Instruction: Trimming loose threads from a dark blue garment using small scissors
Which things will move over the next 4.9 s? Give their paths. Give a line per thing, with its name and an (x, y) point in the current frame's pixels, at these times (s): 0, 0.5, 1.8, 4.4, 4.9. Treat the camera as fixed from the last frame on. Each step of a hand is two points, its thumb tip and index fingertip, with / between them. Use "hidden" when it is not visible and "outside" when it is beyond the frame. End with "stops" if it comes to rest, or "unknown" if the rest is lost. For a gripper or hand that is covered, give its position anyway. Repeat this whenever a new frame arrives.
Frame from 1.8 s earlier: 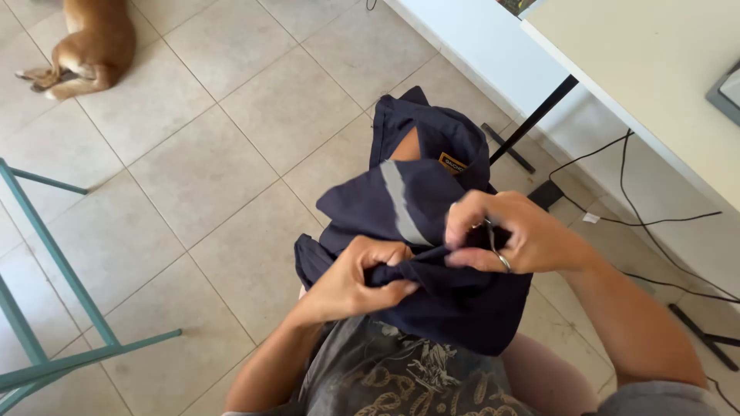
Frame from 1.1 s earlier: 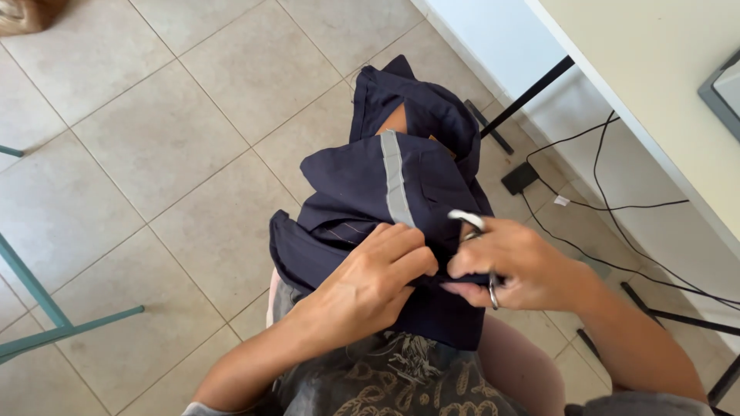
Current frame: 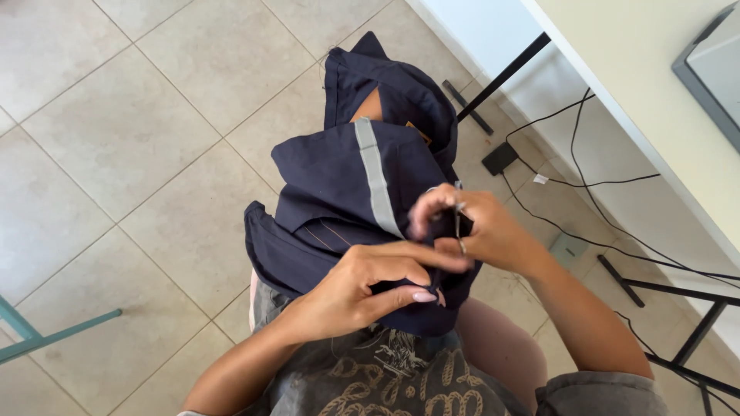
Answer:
dark blue work shirt: (364, 185) (376, 178) (376, 186) outside outside
small metal scissors: (458, 220) (472, 318) (463, 304) hidden hidden
left hand: (429, 295)/(437, 304) (433, 297)/(426, 306) (439, 307)/(424, 310) outside (369, 84)/(375, 37)
right hand: (432, 245)/(419, 230) (470, 388)/(441, 344) (451, 342)/(472, 303) unknown

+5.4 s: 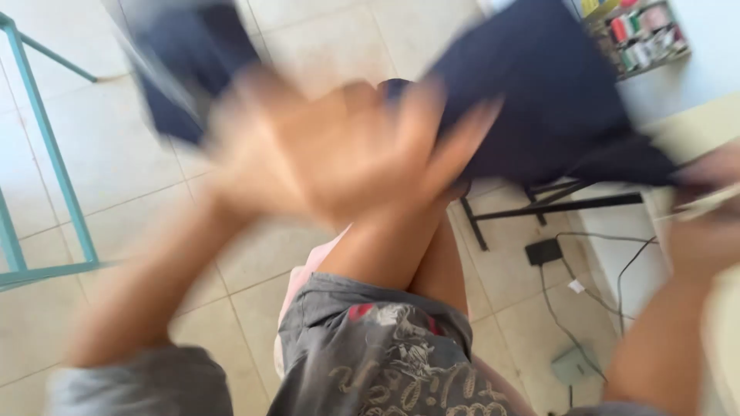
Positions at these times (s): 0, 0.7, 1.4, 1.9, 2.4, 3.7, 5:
dark blue work shirt: (509, 104) (399, 208) (407, 211) (405, 216) (402, 215) stops
small metal scissors: (708, 203) (454, 273) (392, 293) (394, 295) (394, 291) (395, 289) (395, 282)
left hand: (410, 185)/(424, 155) (402, 256)/(383, 246) (383, 259)/(384, 258) (385, 258)/(383, 259) (385, 259)/(384, 260) (380, 265)/(379, 264) (373, 267)/(372, 266)
right hand: (686, 161)/(690, 160) (417, 281)/(429, 265) (372, 313)/(378, 303) (374, 310)/(379, 304) (376, 306)/(386, 301) (377, 299)/(384, 301) (375, 291)/(380, 293)

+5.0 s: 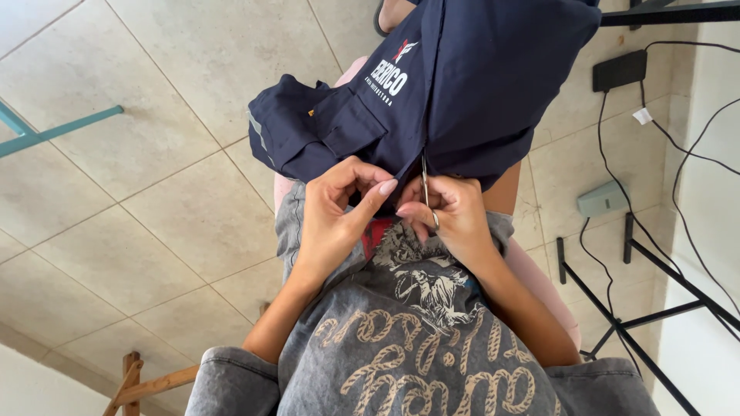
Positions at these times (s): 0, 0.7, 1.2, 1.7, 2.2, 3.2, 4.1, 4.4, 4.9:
dark blue work shirt: (439, 92) (448, 77) (459, 65) (462, 71) (470, 80) (427, 106) (414, 106) (416, 107) (412, 96)
small metal scissors: (427, 191) (487, 197) (531, 179) (500, 210) (553, 219) (451, 214) (457, 218) (461, 218) (516, 142)
left hand: (393, 182)/(392, 179) (382, 162)/(375, 160) (431, 150)/(432, 154) (469, 154)/(471, 149) (462, 162)/(468, 165) (420, 203)/(417, 195) (420, 209)/(418, 202) (419, 210)/(417, 205) (396, 190)/(402, 191)
right hand: (397, 207)/(404, 207) (438, 193)/(463, 177) (505, 167)/(507, 171) (467, 218)/(473, 200) (490, 230)/(503, 226) (427, 243)/(440, 227) (433, 245)/(442, 240) (430, 242)/(443, 240) (429, 185)/(455, 160)

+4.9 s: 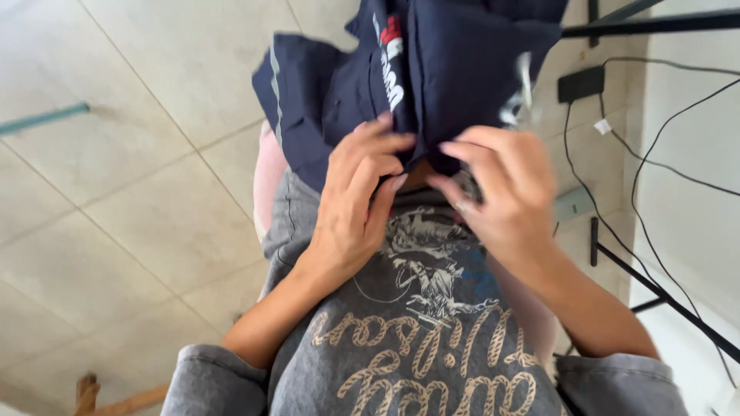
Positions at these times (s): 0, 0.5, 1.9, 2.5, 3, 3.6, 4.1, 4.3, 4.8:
dark blue work shirt: (410, 81) (438, 67) (445, 72) (441, 75) (447, 58) (424, 67) (446, 91) (469, 64) (471, 29)
small metal scissors: (509, 127) (532, 173) (437, 193) (440, 212) (512, 141) (514, 195) (486, 191) (501, 165) (478, 146)
left hand: (396, 173)/(401, 174) (451, 162)/(437, 136) (431, 159)/(433, 158) (417, 158)/(423, 156) (406, 160)/(408, 157) (466, 194)/(464, 196) outside outside (463, 105)/(455, 90)
right hand: (425, 170)/(451, 146) (481, 164)/(490, 162) (402, 217)/(413, 210) (409, 219)/(420, 211) (436, 163)/(457, 144) (483, 187)/(493, 185) (463, 178)/(469, 180) (481, 147)/(492, 135) (447, 139)/(448, 141)

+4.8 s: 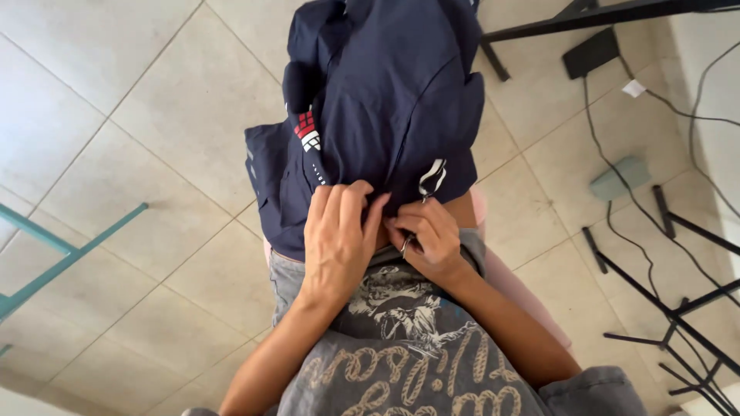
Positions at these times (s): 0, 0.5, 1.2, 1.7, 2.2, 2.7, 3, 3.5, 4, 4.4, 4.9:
dark blue work shirt: (376, 121) (369, 127) (371, 134) (378, 127) (377, 120) (385, 121) (381, 119) (372, 121) (367, 126) (364, 125) (360, 126)
small metal scissors: (419, 217) (395, 247) (385, 231) (438, 198) (488, 146) (479, 143) (469, 147) (393, 211) (394, 206) stops
left hand: (384, 193)/(370, 185) (358, 199)/(361, 199) (359, 205)/(358, 207) (373, 197)/(359, 185) (384, 164)/(374, 164) (385, 149)/(374, 165) (366, 154)/(370, 167) (365, 165)/(372, 166) stops
right hand: (387, 218)/(388, 220) (379, 292)/(369, 247) (367, 263)/(364, 229) (408, 188)/(426, 178) (450, 126)/(480, 142) (439, 127)/(470, 139) (429, 132)/(456, 130) (371, 247)/(369, 224) (374, 239)/(373, 220) (364, 227)/(372, 216) (365, 225)/(376, 220)

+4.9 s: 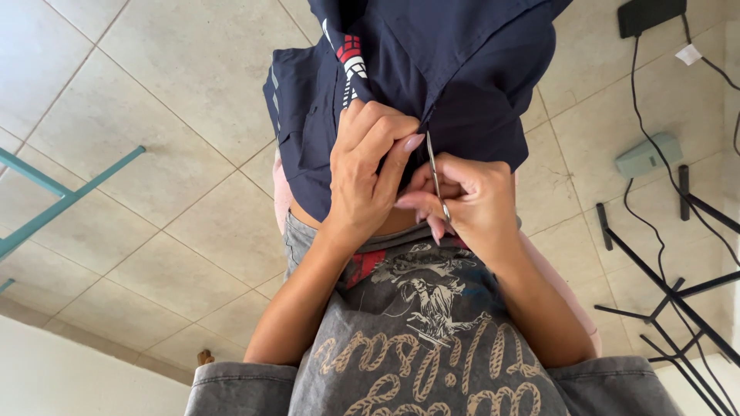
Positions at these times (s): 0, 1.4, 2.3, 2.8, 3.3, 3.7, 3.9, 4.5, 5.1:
dark blue work shirt: (416, 81) (427, 80) (425, 85) (417, 84) (416, 87) (416, 87) (419, 86) (424, 85) (427, 96)
small metal scissors: (436, 176) (485, 124) (446, 174) (452, 167) (449, 168) (451, 166) (453, 161) (486, 150) (459, 193)
left hand: (418, 136)/(422, 134) (410, 102)/(399, 137) (421, 133)/(423, 134) (426, 137)/(430, 136) (426, 138)/(430, 139) (426, 141)/(431, 138) (424, 139)/(428, 139) (424, 101)/(407, 136) (386, 187)/(407, 171)
right hand: (403, 199)/(415, 194) (438, 116)/(458, 88) (403, 207)/(444, 201) (427, 193)/(430, 194) (419, 194)/(429, 181) (415, 188)/(427, 184) (417, 187)/(430, 180) (448, 140)/(458, 117) (433, 183)/(439, 185)

